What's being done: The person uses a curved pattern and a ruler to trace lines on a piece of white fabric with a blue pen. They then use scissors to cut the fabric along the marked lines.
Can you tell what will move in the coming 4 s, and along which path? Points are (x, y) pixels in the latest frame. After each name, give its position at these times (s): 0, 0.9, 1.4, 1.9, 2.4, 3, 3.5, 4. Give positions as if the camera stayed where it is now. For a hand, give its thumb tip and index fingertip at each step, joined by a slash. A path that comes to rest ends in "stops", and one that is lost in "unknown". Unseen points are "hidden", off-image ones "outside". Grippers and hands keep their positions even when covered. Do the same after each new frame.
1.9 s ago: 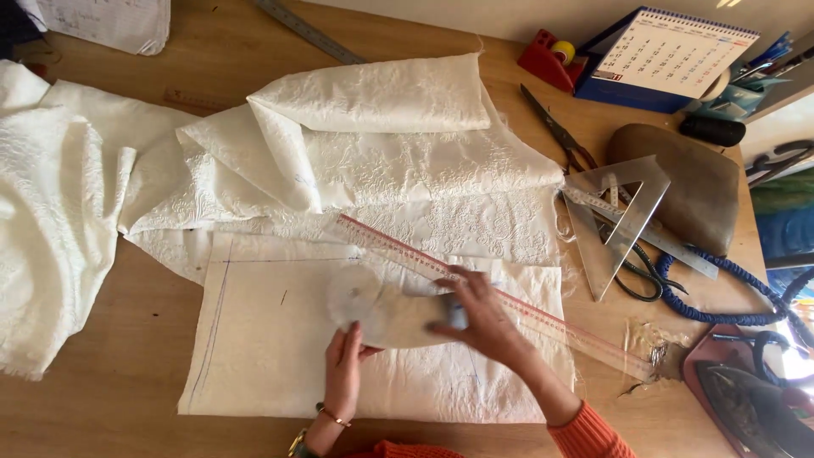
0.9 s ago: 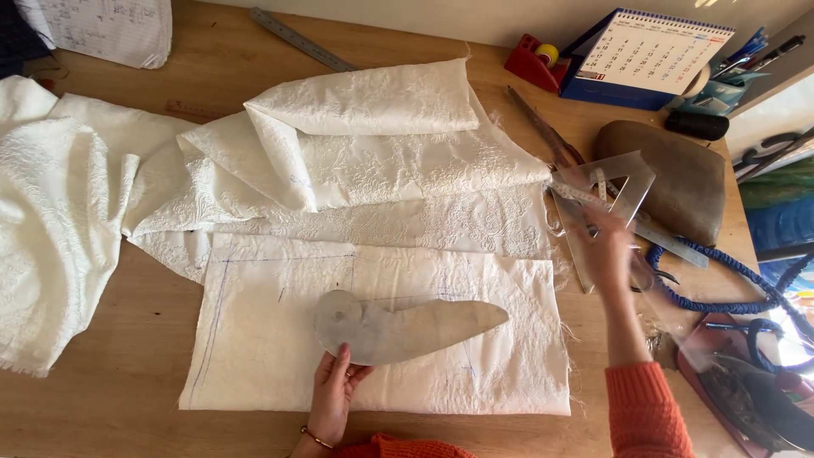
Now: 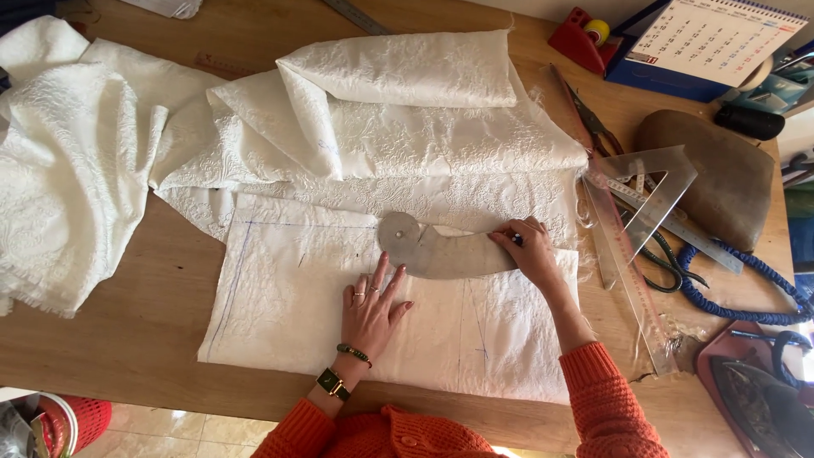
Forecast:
blue pen: (519, 239) (514, 234) (512, 231) (510, 230) (512, 215) (511, 228) stops
right hand: (489, 236)/(496, 234) (485, 231)/(495, 231) (484, 228)/(494, 228) (486, 228)/(494, 229) (486, 217)/(494, 217) (485, 229)/(494, 230) stops

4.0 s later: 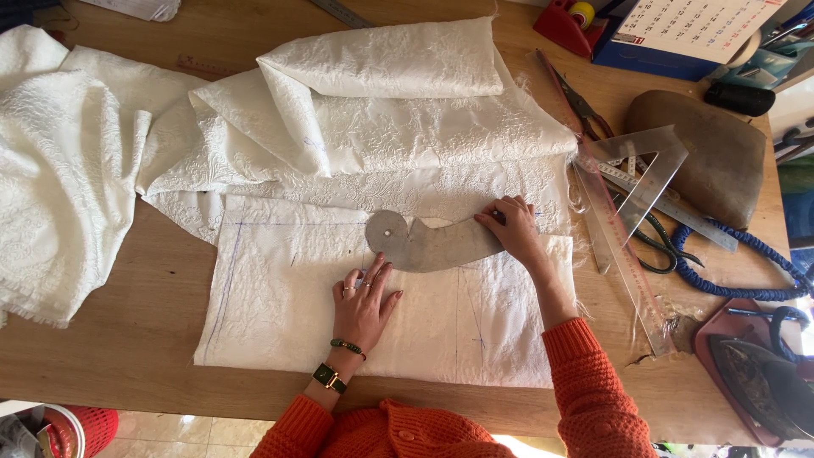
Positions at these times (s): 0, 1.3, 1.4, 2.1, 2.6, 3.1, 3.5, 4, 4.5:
gray metal French curve: (438, 246) (446, 246) (445, 245) (438, 248) (447, 246) (436, 248) (437, 242) (475, 172) (480, 183)
blue pen: (500, 216) (395, 285) (373, 285) (385, 285) (494, 279) (529, 242) (506, 220) (550, 175) hidden
left hand: (399, 293)/(389, 266) (401, 251)/(409, 233) (397, 251)/(411, 233) (390, 263)/(403, 232) (396, 260)/(410, 232) (404, 241)/(403, 239) (431, 339)/(419, 318) (436, 339)/(423, 317) (444, 358)/(432, 330)
right hand: (475, 216)/(486, 218) (394, 294)/(390, 278) (365, 288)/(365, 271) (382, 283)/(375, 275) (493, 274)/(487, 262) (469, 259)/(485, 221) (473, 241)/(489, 222) (521, 163)/(530, 166) (587, 218)/(608, 207)

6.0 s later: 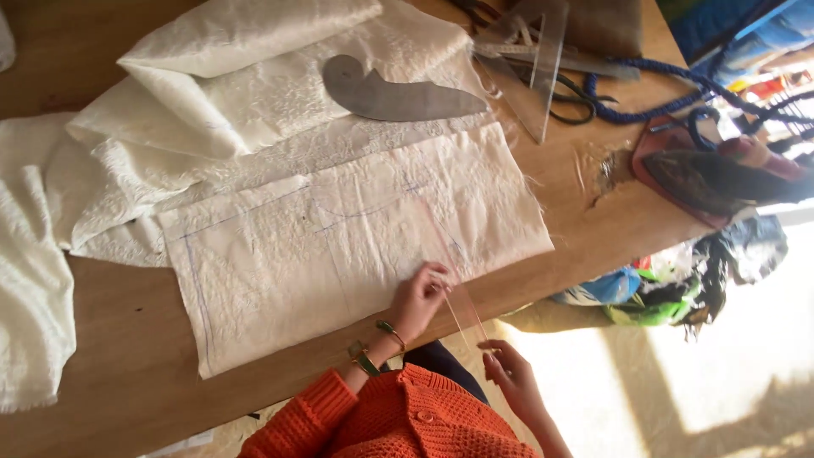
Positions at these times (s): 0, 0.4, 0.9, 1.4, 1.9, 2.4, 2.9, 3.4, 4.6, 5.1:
long clear ruler with red markings: (473, 328) (489, 372) (493, 370) (488, 370) (484, 366) (481, 364) (480, 363) (485, 368) (104, 405) (351, 349)
blue pen: hidden (501, 390) (504, 376) (518, 346) (474, 234) (464, 225) (464, 224) (515, 342) (461, 301) (465, 300)
left hand: (445, 287)/(448, 273) (450, 292)/(446, 258) (439, 283)/(448, 265) (443, 286)/(446, 263) (444, 292)/(445, 265) (444, 292)/(445, 266) (444, 291)/(444, 265) (443, 287)/(447, 263) outside/(53, 309) (368, 336)/(367, 312)
right hand: (486, 356)/(479, 349) (489, 376)/(485, 377) (490, 358)/(488, 354) (507, 338)/(507, 327) (463, 233)/(463, 225) (458, 224)/(455, 224) (457, 223)/(455, 223) (509, 341)/(505, 338) (459, 301)/(457, 273) (464, 300)/(459, 273)

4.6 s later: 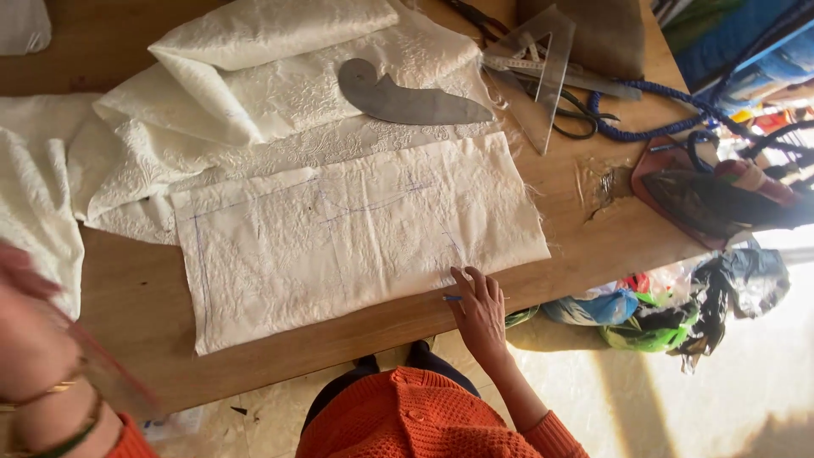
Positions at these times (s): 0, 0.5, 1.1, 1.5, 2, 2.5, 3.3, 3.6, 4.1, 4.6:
long clear ruler with red markings: (102, 363) (343, 337) (339, 339) (328, 353) (332, 351) (333, 345) (336, 346) (335, 348) (329, 356) (326, 354)
blue pen: (454, 299) (458, 299) (459, 299) (482, 287) (459, 261) (462, 245) (419, 293) (419, 305) (421, 298) (468, 259)
left hand: (12, 255)/(64, 266) (361, 327)/(362, 303) (363, 321)/(366, 298) stops
right hand: (452, 299)/(453, 270) (458, 299)/(454, 271) (451, 299)/(454, 273) (470, 282)/(455, 266) (460, 263)/(447, 256) (465, 250)/(454, 240) (412, 301)/(406, 296) (416, 306)/(404, 308) (415, 295)/(412, 302) (473, 255)/(455, 254)

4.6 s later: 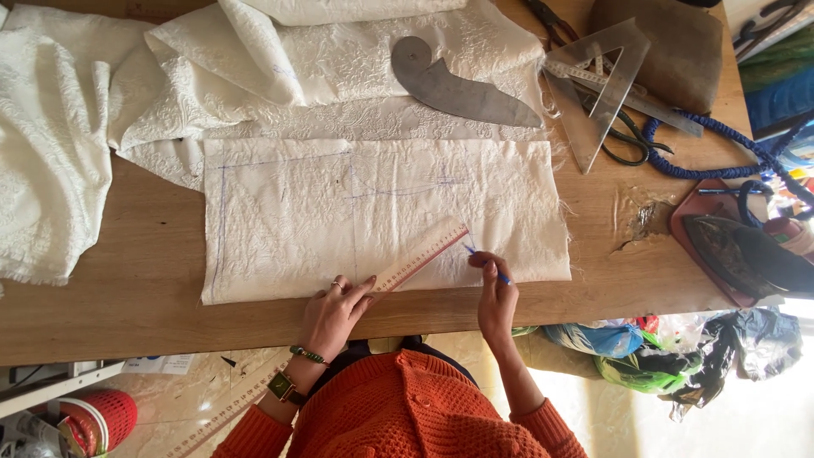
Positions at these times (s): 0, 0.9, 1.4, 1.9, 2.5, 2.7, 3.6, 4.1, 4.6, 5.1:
long clear ruler with red markings: (326, 328) (288, 323) (292, 323) (294, 322) (292, 321) (292, 321) (317, 325) (327, 331) (332, 339) (336, 346)
blue pen: (487, 265) (490, 250) (488, 249) (489, 248) (487, 248) (487, 248) (479, 252) (460, 261) (426, 290) (433, 281)
left hand: (369, 301)/(375, 282) (364, 280)/(371, 263) (366, 282)/(374, 266) (368, 282)/(374, 267) (368, 281)/(374, 265) (369, 280)/(374, 265) (370, 287)/(377, 269) (375, 292)/(381, 273) (379, 296)/(382, 278) (382, 298)/(384, 283)
right hand: (493, 262)/(474, 257) (493, 248)/(480, 241) (491, 245)/(478, 240) (491, 245)/(478, 239) (490, 245)/(477, 239) (490, 244)/(477, 238) (475, 250)/(464, 243) (454, 263)/(444, 259) (424, 287)/(416, 287) (424, 282)/(417, 283)

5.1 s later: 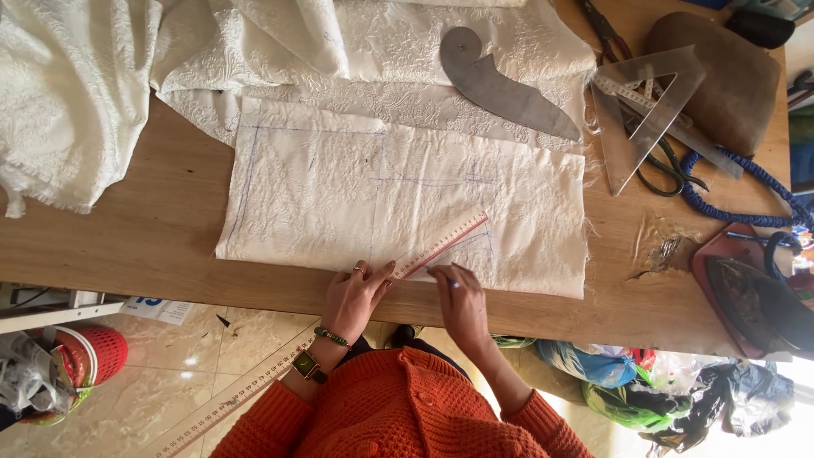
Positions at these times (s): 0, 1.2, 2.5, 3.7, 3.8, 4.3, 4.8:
long clear ruler with red markings: (336, 323) (321, 293) (273, 314) (288, 371) (298, 375) (299, 397) (303, 392)
blue pen: (444, 276) (470, 314) (409, 303) (392, 272) (398, 268) (371, 211) (348, 209)
left hand: (389, 285)/(393, 270) (341, 283)/(343, 257) (356, 316)/(372, 287) (303, 343)/(297, 322) (309, 341)/(302, 320) (314, 342)/(308, 319) (316, 341)/(310, 319)
right hand: (435, 276)/(427, 275) (463, 311)/(461, 293) (394, 299)/(401, 275) (377, 261)/(362, 249) (380, 258)/(365, 246) (367, 202)/(354, 212) (343, 202)/(336, 210)

